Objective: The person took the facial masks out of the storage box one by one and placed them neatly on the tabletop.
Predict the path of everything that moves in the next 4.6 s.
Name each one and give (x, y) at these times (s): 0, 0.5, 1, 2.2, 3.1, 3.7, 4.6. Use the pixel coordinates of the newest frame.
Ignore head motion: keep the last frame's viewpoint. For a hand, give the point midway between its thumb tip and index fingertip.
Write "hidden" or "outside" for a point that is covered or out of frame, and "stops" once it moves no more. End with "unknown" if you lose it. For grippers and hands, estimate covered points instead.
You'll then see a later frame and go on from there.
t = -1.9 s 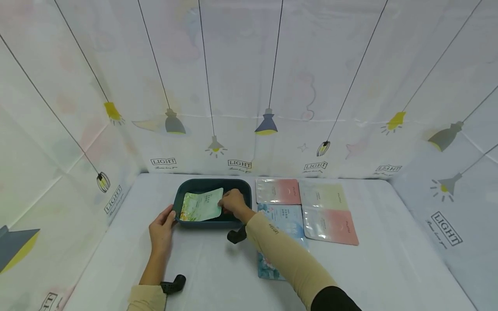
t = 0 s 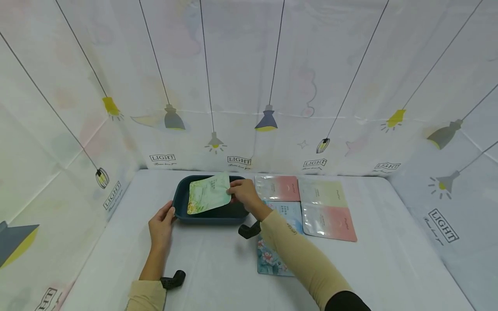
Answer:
light green facial mask packet: (209, 194) (216, 190) (225, 190) (270, 194) (307, 217) (324, 238) (336, 255)
right hand: (234, 189) (241, 185) (250, 184) (297, 190) (334, 214) (351, 236) (363, 254)

